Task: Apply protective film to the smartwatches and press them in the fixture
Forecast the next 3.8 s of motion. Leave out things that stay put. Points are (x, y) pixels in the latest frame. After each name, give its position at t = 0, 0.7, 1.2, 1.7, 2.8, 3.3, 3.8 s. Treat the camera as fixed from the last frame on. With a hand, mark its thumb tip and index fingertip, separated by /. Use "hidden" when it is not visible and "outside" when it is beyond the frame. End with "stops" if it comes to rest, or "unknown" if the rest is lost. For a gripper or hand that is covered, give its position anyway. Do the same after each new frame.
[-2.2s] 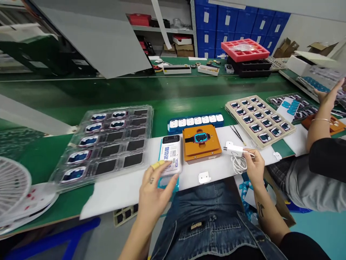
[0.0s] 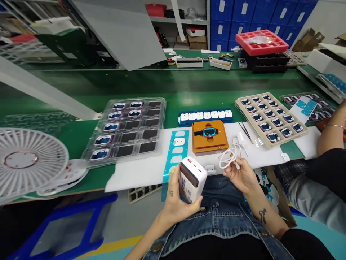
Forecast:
white power bank: (192, 181) (206, 196) (207, 195) (207, 195) (114, 241) outside outside
white charger with cable: (230, 154) (220, 163) (218, 166) (224, 162) (223, 156) (197, 164) outside
left hand: (199, 192)/(174, 165) (214, 203)/(204, 184) (214, 201)/(205, 184) (212, 198)/(206, 182) (120, 225)/(111, 212) outside outside
right hand: (233, 158)/(233, 163) (213, 177)/(212, 178) (211, 182)/(211, 186) (217, 183)/(213, 179) (304, 154)/(293, 143) unknown

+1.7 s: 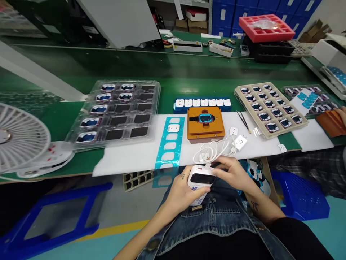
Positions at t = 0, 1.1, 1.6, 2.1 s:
white power bank: (200, 182) (100, 223) outside outside
white charger with cable: (219, 149) (219, 141) (191, 150) (132, 250)
left hand: (206, 186)/(200, 170) (105, 208)/(97, 196) outside/(60, 259) outside
right hand: (211, 171)/(207, 167) (304, 141)/(292, 131) unknown

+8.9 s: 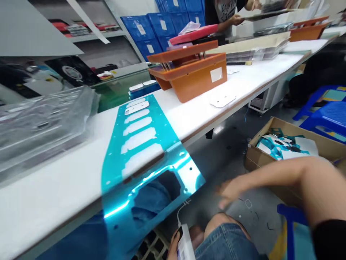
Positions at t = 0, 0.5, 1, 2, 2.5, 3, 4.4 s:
white power bank: hidden (185, 232) outside outside outside outside outside
white charger with cable: hidden hidden hidden outside outside outside (57, 255)

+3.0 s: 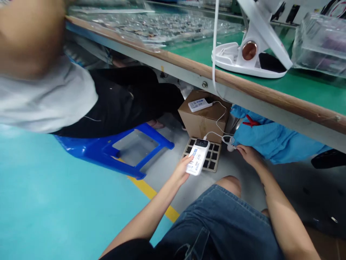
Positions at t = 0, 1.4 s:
white power bank: (198, 157) (214, 132)
white charger with cable: (225, 139) (231, 119)
right hand: (237, 148)/(235, 148) (215, 137)/(214, 140)

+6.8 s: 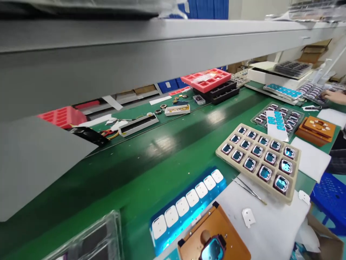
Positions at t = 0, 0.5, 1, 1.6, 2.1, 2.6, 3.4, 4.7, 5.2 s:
smartwatch case with blue interior: (212, 250) (212, 250) (212, 250) (212, 250) (212, 250) (220, 249) outside outside outside

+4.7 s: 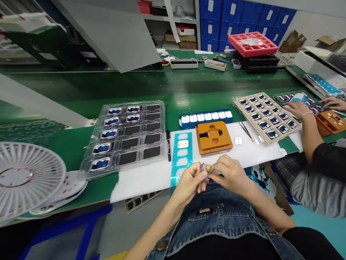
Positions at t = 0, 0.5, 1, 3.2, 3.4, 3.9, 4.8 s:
smartwatch case with blue interior: (204, 170) (219, 178) (216, 175) (191, 144) stops
teal film strip with cutouts: (182, 159) (182, 159) (182, 159) (182, 159) (182, 159) (182, 159) (182, 185)
left hand: (207, 171)/(201, 175) (216, 177)/(223, 171) (211, 176)/(218, 165) (192, 143)/(194, 137) (173, 160)/(171, 156) (175, 174)/(172, 173) (179, 187)/(184, 189)
right hand: (208, 173)/(210, 172) (235, 169)/(230, 171) (287, 180)/(281, 179) unknown

